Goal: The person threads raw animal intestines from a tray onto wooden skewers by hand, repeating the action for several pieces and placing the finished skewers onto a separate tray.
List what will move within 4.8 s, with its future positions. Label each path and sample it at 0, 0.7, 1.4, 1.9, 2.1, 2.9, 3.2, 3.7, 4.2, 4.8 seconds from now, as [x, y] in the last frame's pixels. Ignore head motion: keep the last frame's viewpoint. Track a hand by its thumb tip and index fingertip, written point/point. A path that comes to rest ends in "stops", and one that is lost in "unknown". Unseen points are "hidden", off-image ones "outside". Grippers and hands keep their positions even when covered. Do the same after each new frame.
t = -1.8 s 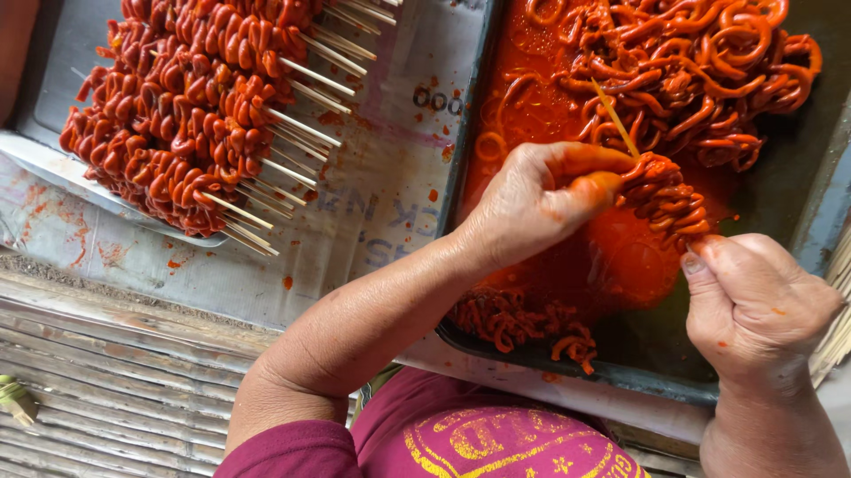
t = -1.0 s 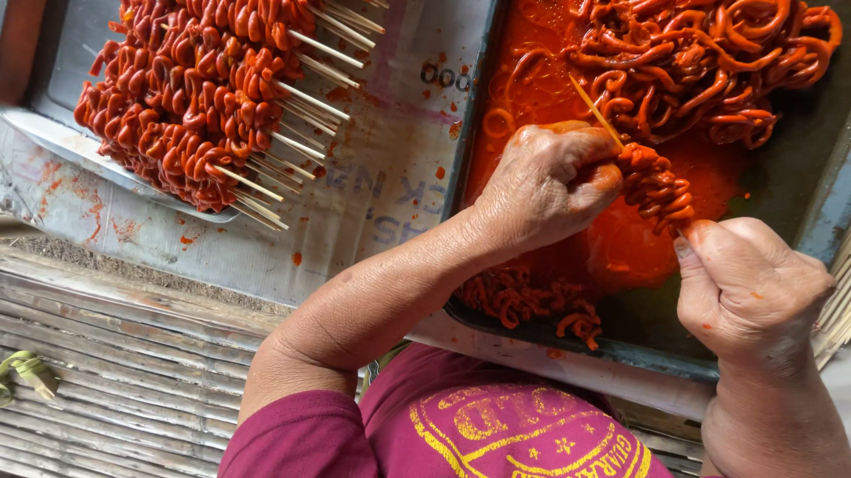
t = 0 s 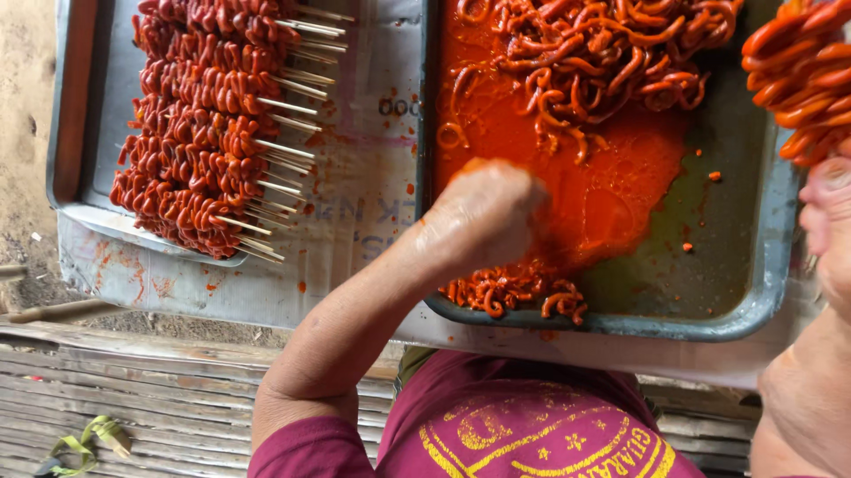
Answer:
wooden skewer with threaded intestines: [804, 77] [767, 45] [704, 55] [715, 41] [700, 42] [635, 101] [630, 96] [627, 80] [606, 84] [614, 83]
red marinated intestine strand: hidden hidden [543, 67] [545, 17] [540, 59] [503, 54] [520, 47] [514, 15] [516, 20] [522, 26]
left hand: [521, 226]/[535, 221] [546, 100]/[538, 95] [535, 99]/[541, 90] [570, 10]/outside [540, 14]/outside [494, 20]/[518, 26] [505, 28]/[524, 27] [506, 7]/outside [484, 17]/[505, 6] [502, 15]/[519, 10]
right hand: [819, 168]/[812, 180] [786, 118]/[782, 122] [756, 129]/[742, 119] [756, 118]/[749, 112] [749, 115]/[747, 110] [680, 134]/[691, 135] [675, 128]/[688, 123] [667, 123]/[673, 118] [646, 119]/[654, 116] [664, 110]/[666, 107]

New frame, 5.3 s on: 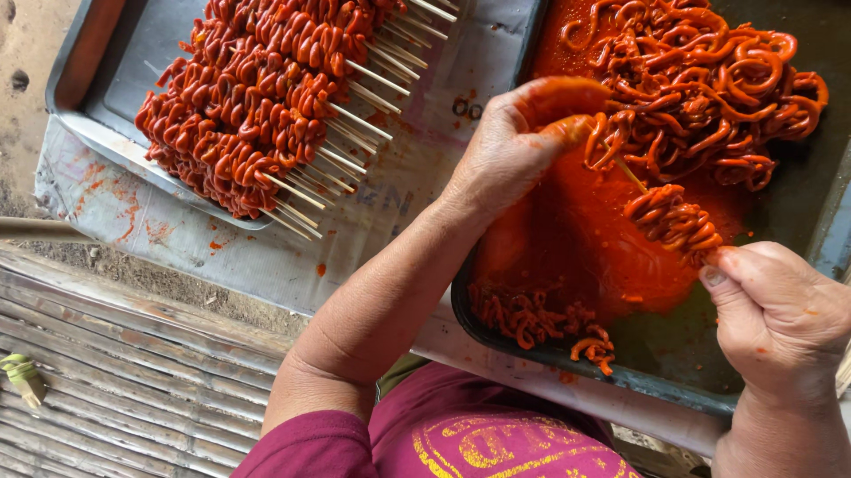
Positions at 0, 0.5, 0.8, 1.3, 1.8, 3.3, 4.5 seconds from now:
left hand: [590, 120]/[603, 90] [580, 106]/[589, 94] [584, 115]/[588, 100] [596, 135]/[602, 107] [561, 112]/[580, 106] [606, 135]/[623, 115] [592, 123]/[610, 112]

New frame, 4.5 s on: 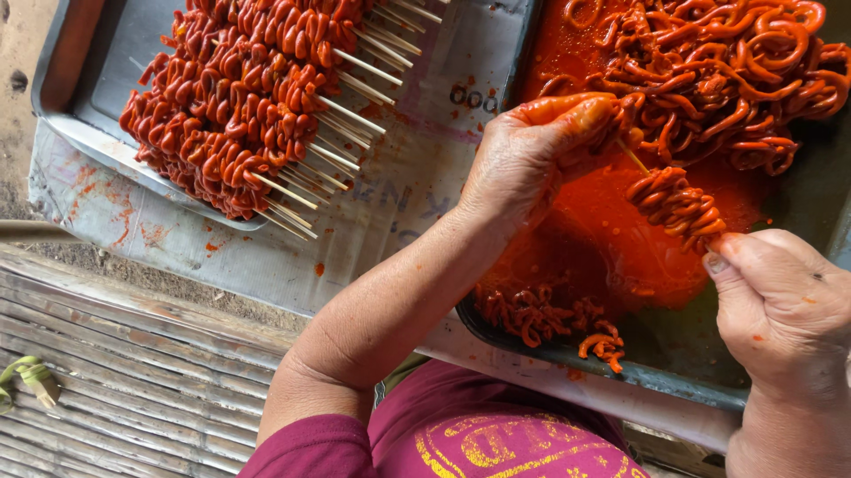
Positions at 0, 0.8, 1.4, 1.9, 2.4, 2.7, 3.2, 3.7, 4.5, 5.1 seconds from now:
wooden skewer with threaded intestines: [674, 204] [653, 210] [675, 204] [692, 198] [666, 207] [654, 214] [655, 205] [672, 177] [836, 141] [789, 136]
red marinated intestine strand: [617, 119] [627, 175] [664, 171] [682, 174] [655, 177] [640, 183] [640, 174] [657, 148] [833, 95] [782, 95]
left hand: [592, 106]/[611, 94] [625, 192]/[634, 167] [618, 193]/[645, 146] [659, 212]/[684, 191] [651, 206]/[662, 204] [627, 212]/[644, 210] [613, 208]/[635, 192] [599, 161]/[619, 125] [552, 102]/[564, 91] [577, 209]/[592, 193]
right hand: [712, 252]/[722, 245] [691, 261]/[702, 258] [717, 280]/[720, 265] [748, 282]/[750, 258] [705, 289]/[707, 273] [694, 289]/[695, 276] [690, 281]/[693, 280] [710, 252]/[718, 255] [809, 261]/[800, 252] [803, 247]/[801, 240]

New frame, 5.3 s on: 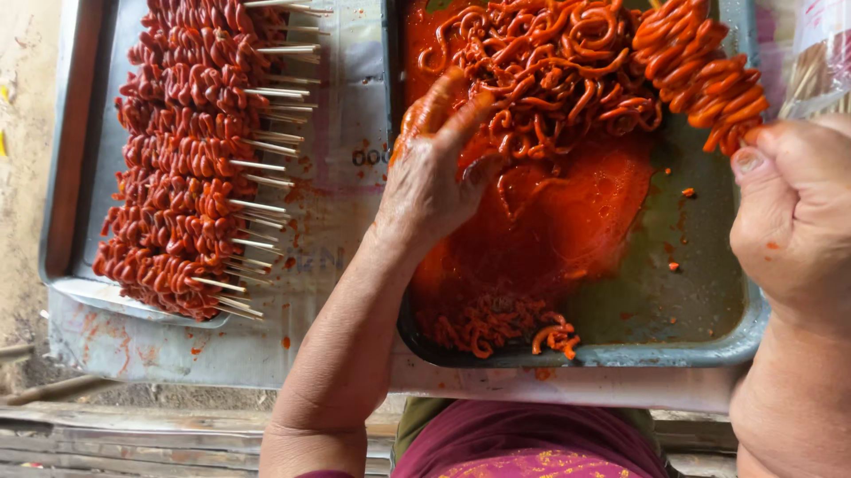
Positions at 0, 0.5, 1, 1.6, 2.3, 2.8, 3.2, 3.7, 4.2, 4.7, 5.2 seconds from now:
wooden skewer with threaded intestines: [699, 73] [716, 57] [750, 33] [748, 47] [766, 47] [699, 51] [682, 81] [653, 120] [662, 113] [680, 102] [716, 66]
red marinated intestine strand: [678, 37] [699, 23] [729, 11] hidden hidden [668, 22] [656, 56] [623, 100] [632, 95] [651, 81] [686, 40]
short red intestine piece: hidden [533, 96] [597, 46] [571, 195] hidden hidden hidden hidden hidden hidden hidden
red marinated intestine strand: hidden hidden hidden hidden [561, 178] [559, 154] [560, 153] [522, 129] [514, 117] stops
left hand: [493, 161]/[484, 96] [546, 95]/[546, 76] [619, 41]/[604, 37] [550, 188]/[554, 174] [559, 210]/[558, 203] [558, 151]/[561, 140] [558, 154]/[563, 140] [512, 112]/[521, 100] [516, 111]/[521, 91] [518, 110]/[515, 98] [505, 130]/[523, 106]
right hand: [757, 174]/[750, 165] [776, 151]/[771, 141] [806, 141]/[783, 138] [801, 134]/[776, 129] [805, 136]/[788, 138] [765, 136]/[757, 137] [747, 151]/[743, 155] [729, 184]/[728, 176] [735, 178]/[735, 173] [762, 178]/[757, 165] [770, 144]/[758, 142]

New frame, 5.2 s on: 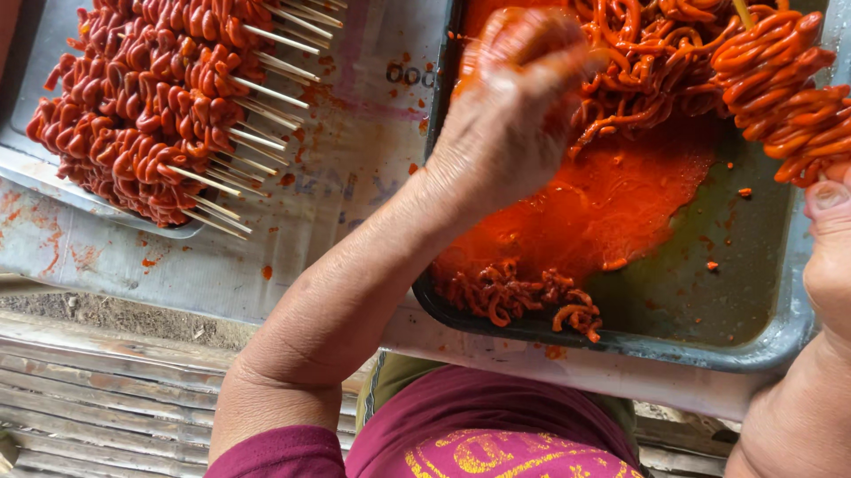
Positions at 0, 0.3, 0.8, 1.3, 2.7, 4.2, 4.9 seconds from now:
wooden skewer with threaded intestines: [785, 93] [768, 102] [735, 114] [679, 146] [662, 134] [655, 128] [673, 127]
red marinated intestine strand: [763, 57] [745, 65] [711, 80] [648, 121] [634, 111] [628, 105] [646, 103]
red marinated intestine strand: [565, 100] [591, 143] [599, 142] [556, 69] [573, 67] [595, 59] [597, 61]
left hand: [556, 108]/[586, 85] [558, 199]/[556, 196] [587, 168]/[597, 156] [547, 36]/[571, 33] [555, 30]/[577, 67] [564, 43]/[570, 25] [591, 62]/[614, 23]
right hand: [815, 188]/[800, 182] [818, 195]/[800, 192] [780, 213]/[782, 206] [741, 216]/[743, 211] [711, 198]/[720, 194] [709, 182]/[718, 181] [722, 186]/[729, 183]

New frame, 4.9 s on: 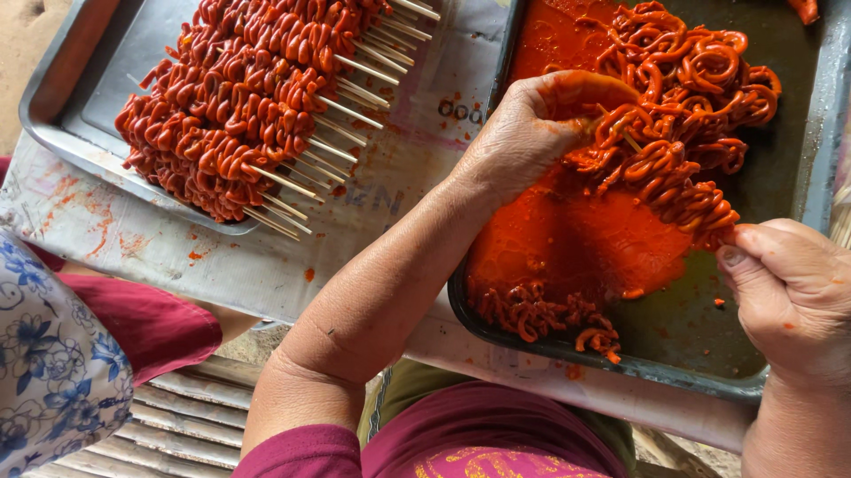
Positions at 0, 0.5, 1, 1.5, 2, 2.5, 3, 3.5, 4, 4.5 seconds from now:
wooden skewer with threaded intestines: [678, 189] [678, 187] [680, 185] [675, 182] [661, 185] [732, 156] [735, 157] [736, 156] [672, 178] [661, 183]
red marinated intestine strand: [656, 166] [654, 165] [654, 162] [651, 160] [646, 167] [723, 141] [725, 142] [726, 142] [659, 166] [648, 172]
red marinated intestine strand: [616, 126] [615, 120] [614, 116] [619, 113] [637, 146] [711, 112] [713, 113] [713, 114] [640, 145] [630, 155]
red marinated intestine strand: hidden hidden hidden hidden hidden hidden [567, 143] [598, 133] [566, 115] [578, 116]
left hand: [610, 126]/[632, 97] [591, 97]/[602, 86] [589, 94]/[597, 80] [596, 100]/[606, 92] [626, 132]/[634, 130] [578, 86]/[574, 71] [544, 180]/[543, 181] [594, 129]/[610, 119] [565, 80]/[575, 72] [580, 88]/[590, 70]
right hand: [721, 245]/[728, 242] [725, 244]/[731, 241] [726, 240]/[734, 242] [720, 239]/[726, 239] [700, 237]/[708, 238] [766, 242]/[765, 240] [773, 236]/[761, 235] [776, 244]/[769, 242] [727, 250]/[733, 248] [714, 242]/[722, 241]

